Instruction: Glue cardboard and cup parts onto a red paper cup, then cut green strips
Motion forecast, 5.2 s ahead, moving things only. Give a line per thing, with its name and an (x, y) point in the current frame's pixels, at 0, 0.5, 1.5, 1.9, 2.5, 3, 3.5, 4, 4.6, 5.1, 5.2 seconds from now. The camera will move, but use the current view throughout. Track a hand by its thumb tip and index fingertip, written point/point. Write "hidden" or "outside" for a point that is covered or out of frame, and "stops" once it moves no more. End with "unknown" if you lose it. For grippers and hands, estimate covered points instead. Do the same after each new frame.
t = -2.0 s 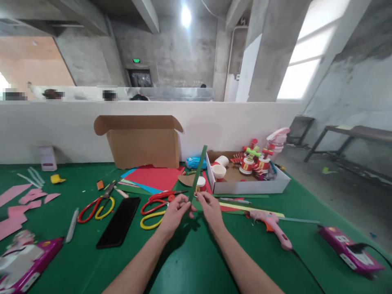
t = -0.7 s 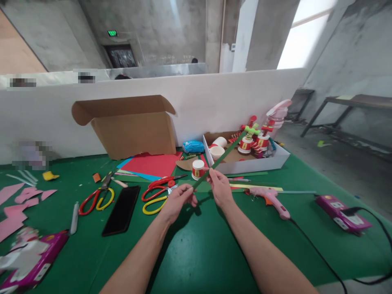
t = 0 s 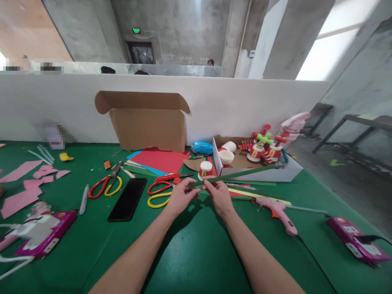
narrow green paper strip: (230, 176) (226, 178) (227, 180) (228, 181) (227, 181) (220, 182) (220, 183) (218, 185) (216, 185) (220, 182) (219, 182)
left hand: (202, 189)/(198, 185) (197, 187)/(198, 182) (198, 187)/(199, 184) (198, 186)/(197, 187) stops
right hand: (203, 181)/(202, 179) (201, 181)/(202, 179) (199, 183)/(199, 183) (199, 182)/(200, 183) (199, 182)/(200, 184) (196, 184)/(197, 189) (196, 184)/(199, 192) (196, 185)/(197, 187) (197, 184)/(198, 189) (199, 182)/(201, 188) (200, 181)/(201, 188)

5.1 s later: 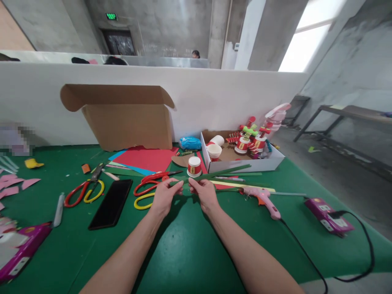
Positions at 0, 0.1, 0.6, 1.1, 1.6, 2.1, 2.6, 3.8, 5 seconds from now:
narrow green paper strip: (208, 176) (207, 176) (198, 180) (197, 181) (197, 181) (191, 176) (188, 172) (186, 181) (188, 185)
left hand: (186, 181)/(181, 183) (185, 180)/(179, 183) (187, 182)/(185, 184) (188, 183)/(186, 184) (183, 182)/(179, 187) (176, 180)/(171, 184) (167, 176)/(162, 179) (184, 179)/(178, 193) (187, 181)/(183, 196)
right hand: (187, 178)/(189, 183) (188, 177)/(189, 183) (186, 179)/(187, 186) (186, 178)/(189, 186) (187, 177)/(188, 186) (204, 167)/(204, 176) (223, 161)/(221, 167) (186, 177)/(190, 197) (183, 181)/(187, 198)

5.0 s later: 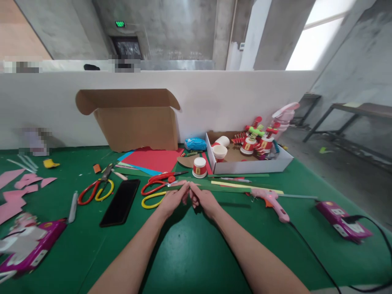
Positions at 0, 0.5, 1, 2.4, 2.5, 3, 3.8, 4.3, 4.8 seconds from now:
narrow green paper strip: (194, 185) (190, 178) (189, 177) (195, 165) (194, 166) (200, 183) (193, 176) (191, 176) (193, 184)
right hand: (189, 181)/(192, 199) (204, 170)/(207, 186) (217, 165)/(218, 178) (212, 167)/(213, 182) (212, 167)/(211, 182) (190, 180)/(195, 196) (216, 164)/(218, 179) (224, 162)/(225, 176) (189, 182)/(194, 195)

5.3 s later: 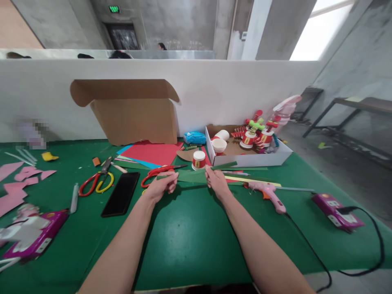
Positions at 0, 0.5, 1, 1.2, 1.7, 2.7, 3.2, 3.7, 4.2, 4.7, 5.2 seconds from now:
narrow green paper strip: (196, 171) (191, 170) (190, 167) (187, 169) (196, 177) (190, 171) (185, 167) (204, 174) (195, 174) (199, 190) (199, 190)
left hand: (181, 172)/(174, 183) (171, 170)/(163, 182) (168, 169)/(161, 180) (174, 169)/(169, 181) (183, 173)/(179, 182) (172, 164)/(163, 180) (161, 162)/(155, 176) (187, 179)/(180, 188) (179, 181)/(170, 188) (190, 187)/(183, 195) (183, 170)/(184, 172)
right hand: (203, 164)/(208, 178) (212, 159)/(215, 174) (219, 157)/(218, 170) (199, 170)/(202, 179) (192, 172)/(194, 185) (198, 168)/(201, 182) (206, 163)/(207, 177) (193, 175)/(198, 188) (214, 160)/(217, 174) (221, 175)/(212, 186) (180, 230)/(178, 210)

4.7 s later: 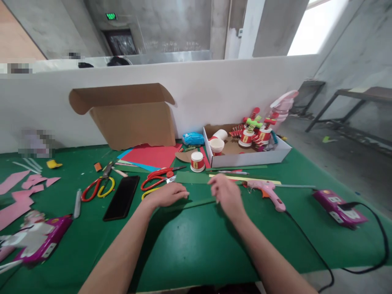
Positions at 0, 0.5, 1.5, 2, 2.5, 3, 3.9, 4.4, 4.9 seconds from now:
wide green paper strip: (193, 178) (193, 178) (197, 196) (197, 210) (200, 209) (196, 205) stops
left hand: (188, 188)/(182, 196) (181, 171)/(182, 173) (154, 193)/(154, 193) (169, 202)/(171, 202) (186, 214)/(188, 216) (172, 208)/(175, 213) (173, 206)/(170, 214) (173, 205)/(171, 211) (173, 204)/(171, 210)
right hand: (217, 175)/(209, 186) (179, 231)/(177, 211) (214, 185)/(208, 185) (204, 208)/(199, 209) (196, 215)/(194, 211) (215, 208)/(213, 212) (208, 207)/(210, 211) (208, 205)/(211, 207) (208, 203)/(211, 205)

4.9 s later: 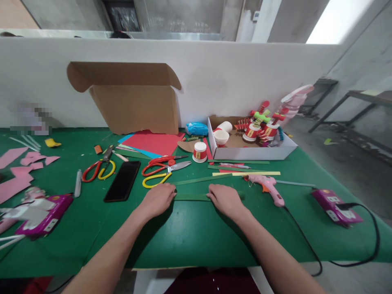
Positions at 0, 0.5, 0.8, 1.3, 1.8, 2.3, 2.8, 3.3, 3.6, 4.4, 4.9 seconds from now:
left hand: (173, 192)/(172, 198) (173, 192)/(171, 197) (174, 192)/(172, 197) (174, 191)/(172, 196) (175, 191)/(172, 196) (183, 204)/(194, 197) (195, 211)/(200, 199) (198, 213)/(201, 201) (200, 215)/(204, 201) (203, 217)/(204, 199) (204, 217)/(204, 200)
right hand: (209, 194)/(211, 196) (209, 193)/(211, 195) (208, 193)/(210, 195) (209, 194)/(210, 193) (201, 207)/(186, 198) (191, 219)/(187, 198) (230, 187)/(230, 176) (236, 197)/(238, 204) (236, 194)/(241, 204) (238, 193)/(242, 201) (242, 193)/(247, 204)

